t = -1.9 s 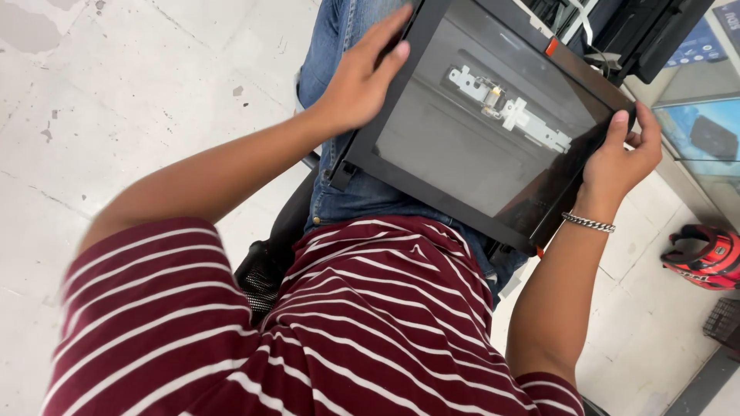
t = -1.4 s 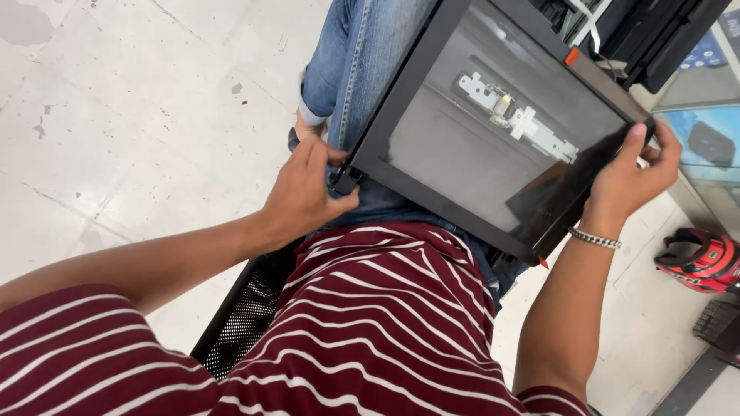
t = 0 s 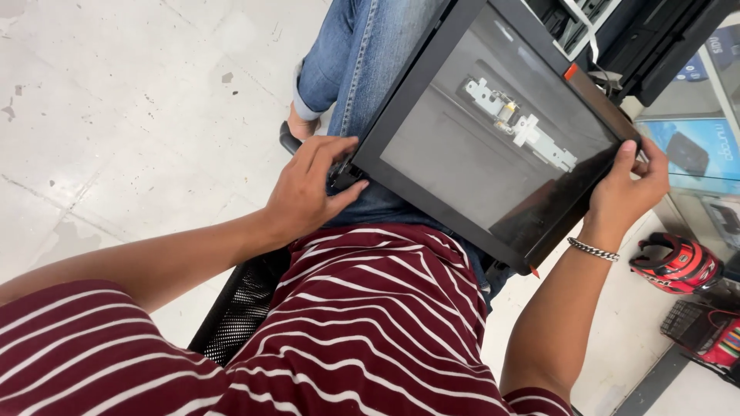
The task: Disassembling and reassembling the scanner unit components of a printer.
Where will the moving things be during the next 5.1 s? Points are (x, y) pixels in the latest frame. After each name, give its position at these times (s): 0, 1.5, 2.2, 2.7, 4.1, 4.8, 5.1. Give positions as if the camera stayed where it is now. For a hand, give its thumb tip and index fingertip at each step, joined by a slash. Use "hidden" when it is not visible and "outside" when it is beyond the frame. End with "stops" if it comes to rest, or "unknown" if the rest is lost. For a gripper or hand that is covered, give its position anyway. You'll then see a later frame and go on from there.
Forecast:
black-framed scanner glass lid: (497, 133) (512, 123) (514, 118) (533, 134) (556, 91) (564, 71) (588, 63)
black Canon scanner base housing: (495, 133) (509, 125) (514, 118) (531, 134) (557, 78) (566, 50) (593, 38)
left hand: (364, 178)/(352, 145) (365, 153)/(359, 128) (418, 65)/(392, 83) (415, 63)/(391, 95) outside outside outside
right hand: (633, 144)/(642, 138) (641, 136)/(662, 136) (642, 144)/(664, 144) (687, 157)/(719, 152) (676, 113)/(702, 108) (699, 122)/(730, 120) (729, 117)/outside

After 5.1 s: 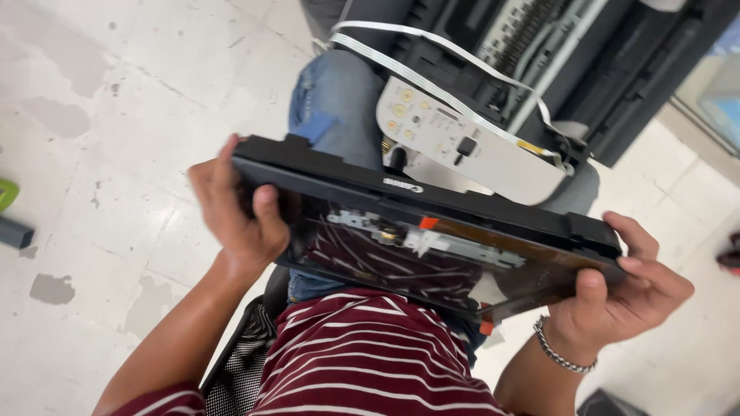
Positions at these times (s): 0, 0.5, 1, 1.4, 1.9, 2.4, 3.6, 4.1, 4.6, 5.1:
black-framed scanner glass lid: (410, 252) (421, 251) (404, 253) (412, 273) (398, 283) (403, 292) (423, 290) (437, 287) (432, 254) (407, 240)
black Canon scanner base housing: (416, 225) (429, 224) (411, 227) (420, 245) (405, 255) (411, 267) (423, 267) (443, 266) (438, 234) (409, 225)
left hand: (264, 190)/(232, 141) (263, 213)/(225, 161) (241, 215)/(226, 193) (268, 245)/(223, 196) (286, 264)/(208, 208) (290, 280)/(252, 199) (349, 272)/(347, 220) (345, 275)/(356, 220) (323, 213)/(329, 142) (317, 160)/(314, 124)
right hand: (591, 272)/(633, 266) (601, 312)/(629, 287) (599, 310)/(616, 293) (613, 326)/(631, 310) (612, 341)/(627, 326) (574, 348)/(622, 336) (558, 339)/(630, 330) (548, 331)/(671, 307) (649, 254)/(558, 234) (602, 196)/(574, 219)

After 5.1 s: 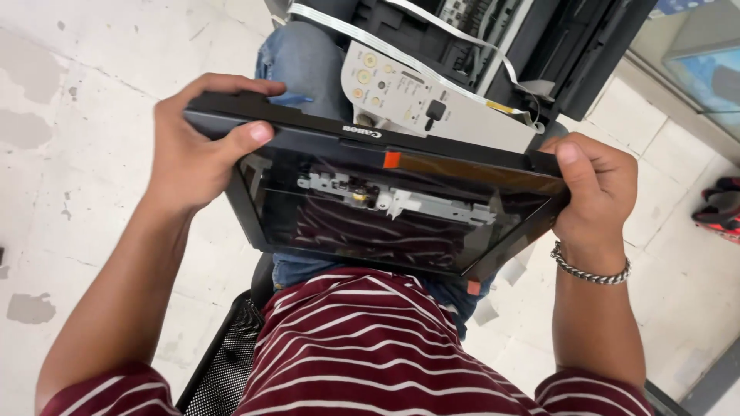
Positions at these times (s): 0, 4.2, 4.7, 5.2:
black-framed scanner glass lid: (376, 202) (410, 219) (413, 244) (438, 202)
black Canon scanner base housing: (376, 187) (420, 249) (424, 279) (435, 220)
right hand: (565, 140)/(542, 170) (545, 280)/(520, 251) (546, 277)/(535, 243) (531, 253)/(534, 258)

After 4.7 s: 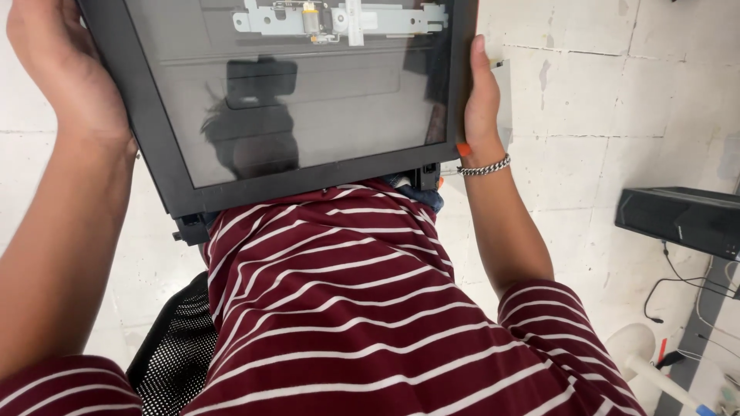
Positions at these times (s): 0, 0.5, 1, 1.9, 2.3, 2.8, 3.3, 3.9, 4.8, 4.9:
black-framed scanner glass lid: (295, 75) (346, 62) (335, 73) (352, 107) (357, 114) (346, 106) (339, 90) (329, 69) (353, 60) (345, 62)
black Canon scanner base housing: (295, 75) (336, 66) (306, 86) (305, 89) (330, 90) (322, 80) (318, 74) (301, 72) (292, 78) (288, 80)
right hand: (478, 39)/(462, 31) (470, 57)/(479, 67) (482, 59)/(492, 89) (499, 95)/(499, 90) (491, 108)/(491, 100) (487, 99)/(487, 92) (483, 77)/(477, 67) (470, 77)/(470, 67) (495, 102)/(489, 89) (494, 94)/(488, 83)

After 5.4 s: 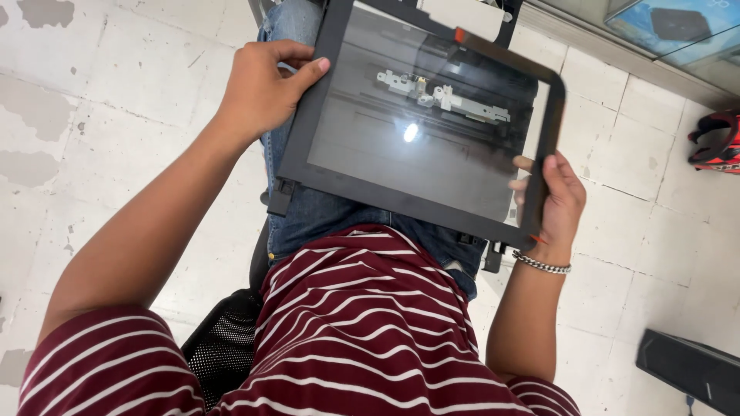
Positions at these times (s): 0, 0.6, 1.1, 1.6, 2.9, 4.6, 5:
black-framed scanner glass lid: (425, 113) (414, 120) (419, 111) (419, 110) (415, 113) (412, 130) (419, 117)
black Canon scanner base housing: (410, 118) (414, 120) (415, 116) (418, 116) (415, 118) (412, 133) (419, 119)
left hand: (324, 62)/(319, 59) (313, 71)/(308, 65) (314, 65)/(309, 63) (316, 65)/(312, 71) (323, 67)/(311, 62) (313, 110)/(288, 101) (308, 185)/(282, 169)
right hand: (548, 159)/(544, 154) (534, 149)/(535, 143) (519, 141)/(534, 135) (516, 141)/(533, 138) (510, 142)/(522, 145) (521, 130)/(518, 149) (524, 133)/(524, 139)

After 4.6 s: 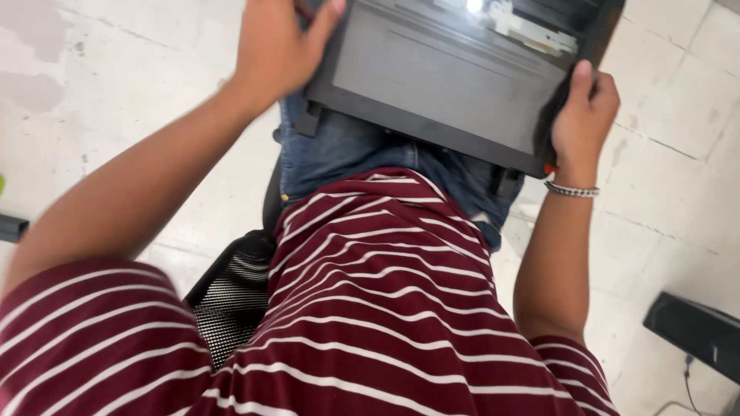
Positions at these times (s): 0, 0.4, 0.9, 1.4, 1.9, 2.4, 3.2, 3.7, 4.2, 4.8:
black-framed scanner glass lid: (457, 58) (467, 42) (465, 34) (470, 35) (505, 68) (502, 149) (510, 189) (485, 170) (481, 132) (475, 73)
black Canon scanner base housing: (454, 64) (464, 44) (465, 37) (470, 38) (508, 58) (511, 120) (521, 169) (498, 145) (487, 87) (475, 56)
left hand: (341, 24)/(311, 10) (330, 120)/(301, 100) (330, 119)/(303, 100) outside outside (255, 100)/(286, 45) (413, 178)/(367, 34) (412, 163)/(361, 21) (407, 81)/outside outside/(288, 3)
right hand: (588, 65)/(579, 89) (592, 68)/(589, 76) (608, 20)/(601, 66) (625, 29)/(619, 78) outside/(739, 29) outside/(736, 174) outside/(724, 217) outside/(702, 192) (532, 22)/(582, 75) outside

